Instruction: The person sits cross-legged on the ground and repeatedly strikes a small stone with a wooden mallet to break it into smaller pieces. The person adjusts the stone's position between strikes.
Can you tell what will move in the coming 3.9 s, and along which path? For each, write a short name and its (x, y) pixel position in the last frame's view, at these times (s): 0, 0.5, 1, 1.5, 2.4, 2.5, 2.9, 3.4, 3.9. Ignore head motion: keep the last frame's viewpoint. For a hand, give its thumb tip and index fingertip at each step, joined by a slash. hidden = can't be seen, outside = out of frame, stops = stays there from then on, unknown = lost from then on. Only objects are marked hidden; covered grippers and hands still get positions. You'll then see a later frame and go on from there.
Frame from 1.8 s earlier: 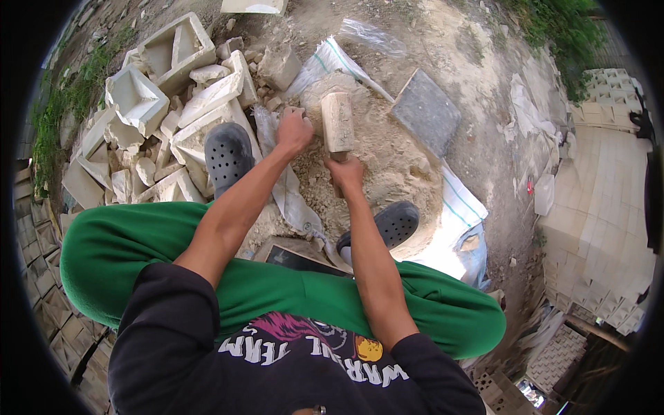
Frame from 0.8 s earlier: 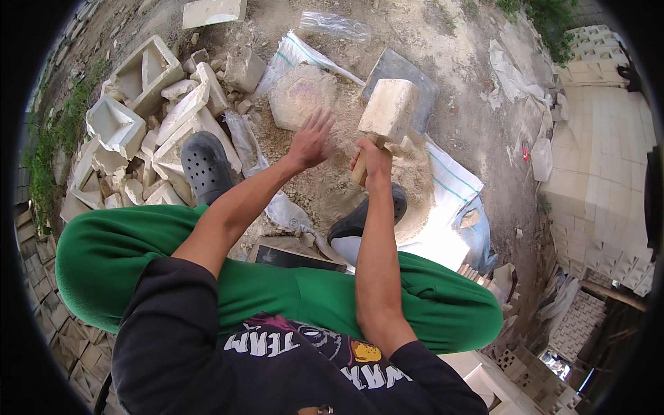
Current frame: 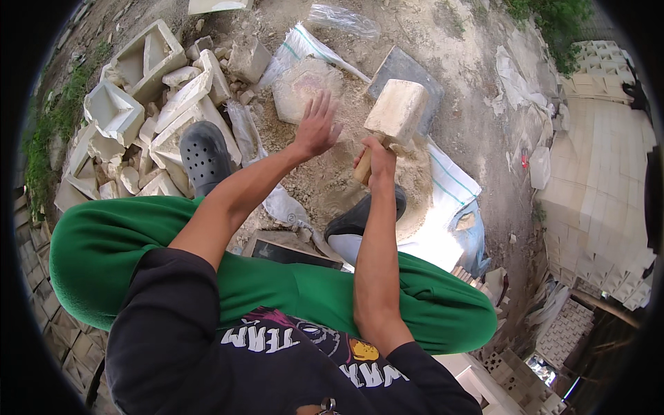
wooden mallet: (392, 118) (374, 119) (353, 124) (352, 124) (347, 120) (342, 112) (343, 94) (326, 114) (332, 108)
left hand: (340, 128)/(332, 100) (323, 115)/(309, 90) (294, 125)/(288, 124) (293, 175)/(296, 171) (301, 105)/(298, 99) stops
right hand: (364, 140)/(364, 146) (350, 144)/(352, 150) (334, 152)/(337, 157) (332, 151)/(335, 156) (329, 150)/(333, 155) (327, 145)/(331, 151) (324, 130)/(329, 135) (315, 143)/(321, 147) (320, 137)/(326, 142)

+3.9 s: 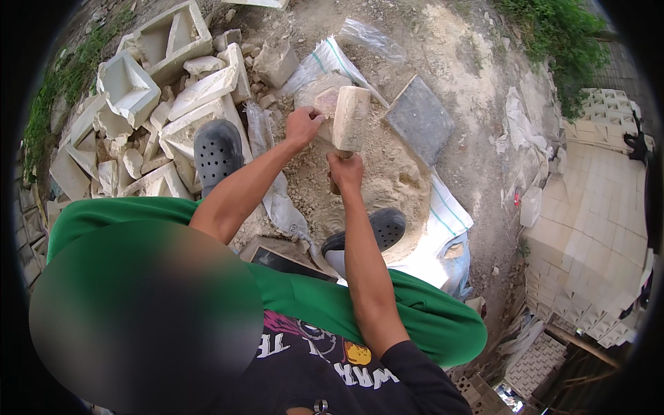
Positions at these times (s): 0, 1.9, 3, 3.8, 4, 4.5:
wooden mallet: (350, 127) (344, 132) (339, 132) (356, 120) (337, 134) (336, 134)
left hand: (323, 117)/(319, 115) (322, 121)/(318, 119) (314, 122)/(312, 116) (312, 115)/(311, 110) (308, 115)/(308, 110) (301, 113)/(299, 111)

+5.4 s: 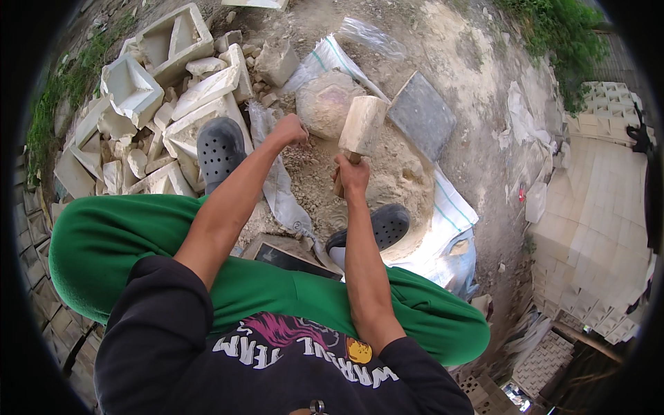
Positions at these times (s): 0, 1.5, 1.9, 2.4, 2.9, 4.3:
wooden mallet: (360, 133) (358, 119) (352, 116) (348, 122) (336, 129) (362, 113)
left hand: (302, 141)/(301, 139) (312, 120)/(309, 113) (309, 124)/(308, 115) (309, 131)/(306, 112) (294, 141)/(292, 124) (312, 110)/(310, 106)
right hand: (337, 157)/(340, 162) (326, 147)/(336, 142) (330, 147)/(335, 150) (332, 154)/(338, 157) (326, 160)/(332, 165) (336, 144)/(343, 145)

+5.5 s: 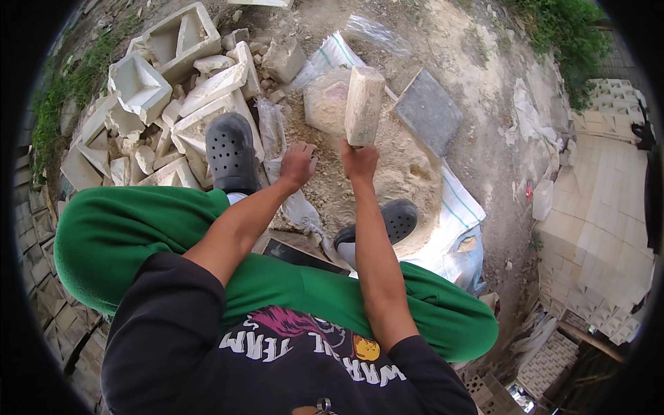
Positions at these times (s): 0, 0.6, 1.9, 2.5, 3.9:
wooden mallet: (363, 113) (342, 114) (372, 119) (348, 118) (347, 121)
left hand: (316, 159)/(314, 153) (314, 160)/(312, 156) (314, 106)/(311, 103) (317, 142)/(312, 133) (314, 144)/(315, 142)
right hand: (341, 142)/(348, 147) (328, 146)/(336, 148) (351, 147)/(353, 153) (333, 147)/(338, 153) (332, 150)/(341, 152)

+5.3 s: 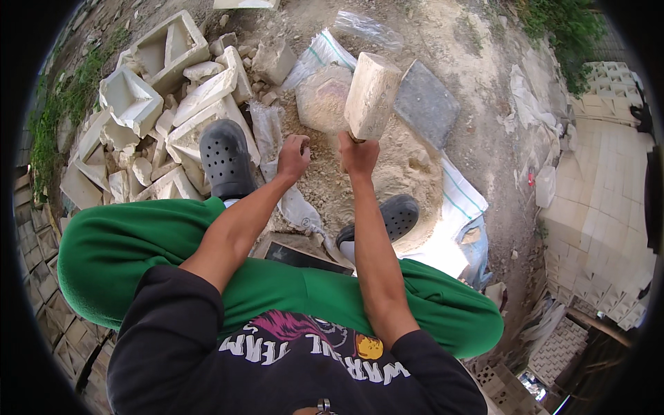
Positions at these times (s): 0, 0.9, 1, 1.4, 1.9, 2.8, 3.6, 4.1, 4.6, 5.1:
wooden mallet: (370, 104) (347, 124) (351, 121) (375, 112) (370, 111) (341, 128) (338, 131) (348, 125) (357, 116) (358, 127)
left hand: (308, 148)/(307, 139) (325, 136)/(318, 135) (328, 122)/(321, 121) (317, 147)/(312, 143) (320, 157)/(320, 149) (309, 128)/(307, 125) (313, 144)/(311, 137) (318, 143)/(314, 136) (309, 147)/(307, 142) (320, 113)/(318, 111)
right hand: (340, 135)/(347, 136) (333, 156)/(337, 160) (334, 153)/(339, 158) (345, 140)/(350, 142) (342, 143)/(349, 143) (332, 156)/(339, 159) (330, 158)/(338, 159) (336, 152)/(343, 152) (332, 146)/(342, 145) (338, 155)/(342, 161)

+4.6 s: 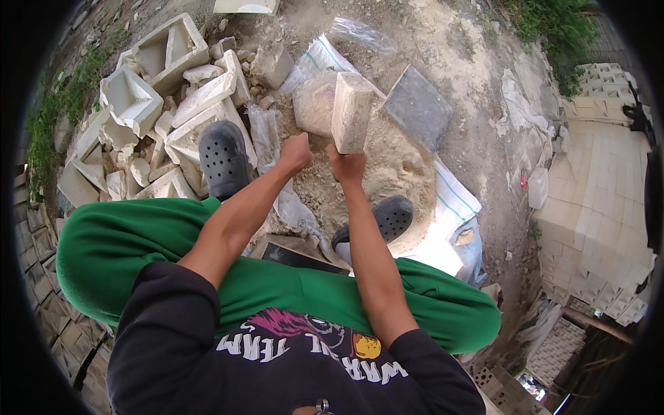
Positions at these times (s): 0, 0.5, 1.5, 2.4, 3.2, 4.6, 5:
wooden mallet: (351, 119) (352, 130) (339, 126) (367, 134) (349, 115) (324, 130) (362, 125)
left hand: (304, 150)/(302, 145) (315, 116)/(313, 114) (309, 148)/(306, 143) (323, 120)/(318, 118) (308, 167)/(308, 162) (290, 144)/(290, 139) (316, 109)/(311, 102)
right hand: (327, 148)/(336, 147) (333, 158)/(336, 164) (326, 153)/(332, 152) (348, 157)/(350, 163) (333, 146)/(338, 151) (318, 159)/(328, 160) (342, 153)/(344, 160)

